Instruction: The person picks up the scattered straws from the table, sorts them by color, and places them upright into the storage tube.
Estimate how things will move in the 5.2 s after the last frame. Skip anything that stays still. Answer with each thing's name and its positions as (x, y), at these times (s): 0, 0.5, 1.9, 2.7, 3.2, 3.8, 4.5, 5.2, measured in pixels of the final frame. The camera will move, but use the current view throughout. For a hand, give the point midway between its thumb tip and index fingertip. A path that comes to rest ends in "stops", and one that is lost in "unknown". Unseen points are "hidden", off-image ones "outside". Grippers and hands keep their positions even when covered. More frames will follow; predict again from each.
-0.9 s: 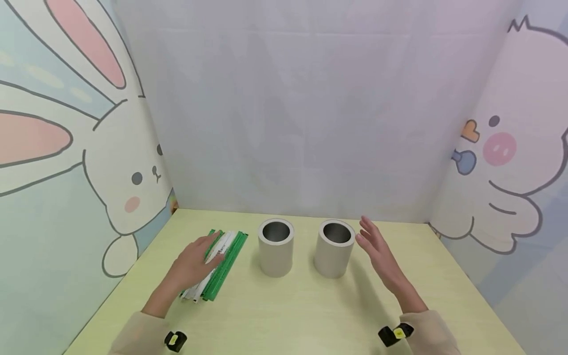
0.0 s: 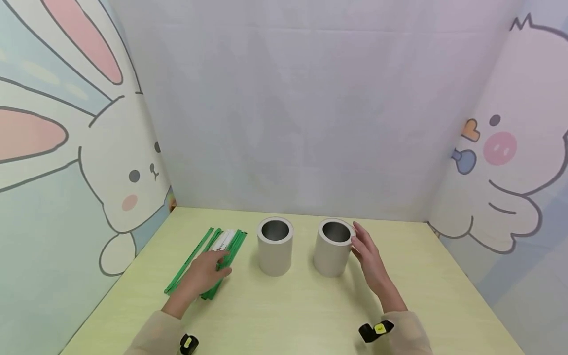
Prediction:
green wrapped straw: (229, 265) (229, 266) (232, 265) (234, 255) (238, 232) (265, 212) (314, 195) (323, 193)
left hand: (228, 266) (226, 269) (230, 262) (231, 251) (236, 230) (263, 212) (313, 196) (324, 192)

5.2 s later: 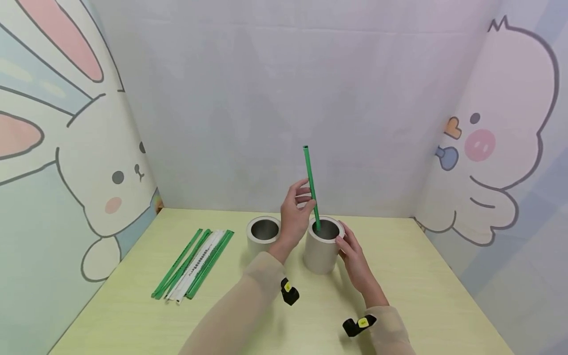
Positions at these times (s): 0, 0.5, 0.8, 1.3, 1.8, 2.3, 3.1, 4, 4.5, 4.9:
green wrapped straw: (312, 191) (320, 205) (321, 221) (320, 227) stops
green wrapped straw: (211, 265) (211, 265) (211, 265) (211, 265) (211, 265) (211, 265) (215, 265) (215, 266) (220, 255) (225, 240)
left hand: (313, 191) (320, 204) (318, 205) (282, 184) (225, 205) (218, 242) (216, 256) (217, 255) (222, 245) (223, 229)

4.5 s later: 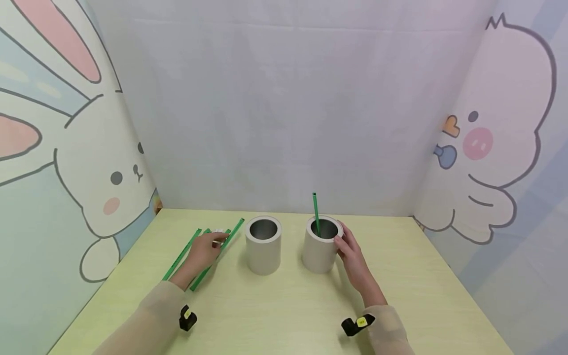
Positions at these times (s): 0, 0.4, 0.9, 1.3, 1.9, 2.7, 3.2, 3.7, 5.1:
green wrapped straw: (217, 254) (222, 239) (235, 223) (262, 211) (301, 195) (316, 194) (317, 210) (335, 229) (335, 229)
left hand: (221, 245) (222, 228) (234, 212) (260, 201) (300, 186) (315, 186) (317, 202) (308, 201) (211, 251)

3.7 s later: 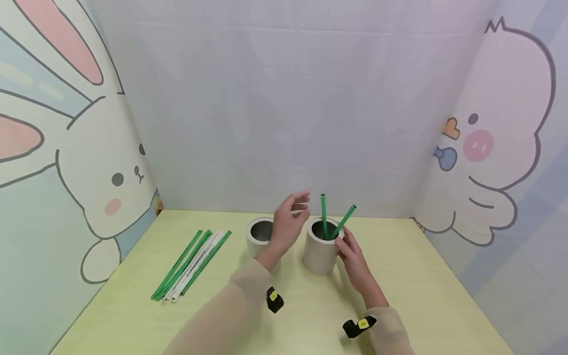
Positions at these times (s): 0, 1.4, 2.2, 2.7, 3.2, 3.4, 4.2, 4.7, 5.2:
green wrapped straw: (206, 263) (206, 263) (208, 264) (212, 261) (219, 251) (223, 247) (264, 227) (296, 204) (313, 191)
left hand: (309, 202) (212, 253) (211, 257) (215, 253) (220, 241) (223, 238) (263, 219) (294, 198) (313, 184)

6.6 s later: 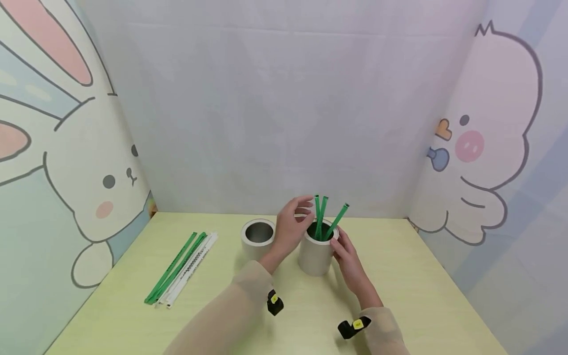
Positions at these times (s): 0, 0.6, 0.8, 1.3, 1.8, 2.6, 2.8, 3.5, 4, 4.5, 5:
green wrapped straw: (170, 267) (170, 267) (170, 267) (170, 267) (170, 267) (172, 267) (172, 267) (189, 248) (223, 239) (265, 214) (300, 192)
left hand: (313, 206) (255, 202) (228, 207) (184, 234) (175, 251) (172, 257) (172, 256) (191, 234) (223, 226) (266, 204) (300, 184)

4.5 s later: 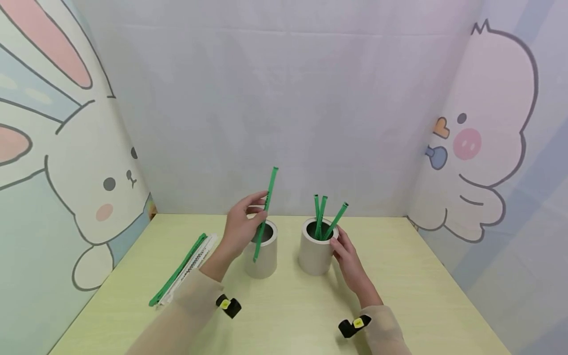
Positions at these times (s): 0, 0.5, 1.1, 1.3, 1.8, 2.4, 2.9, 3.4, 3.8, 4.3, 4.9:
green wrapped straw: (265, 214) (299, 192) (310, 187) (313, 188) (313, 206) (322, 227) stops
left hand: (266, 204) (299, 183) (311, 179) (313, 180) (313, 198) (312, 204) (255, 204) (197, 237) (185, 253) (184, 256) (184, 258)

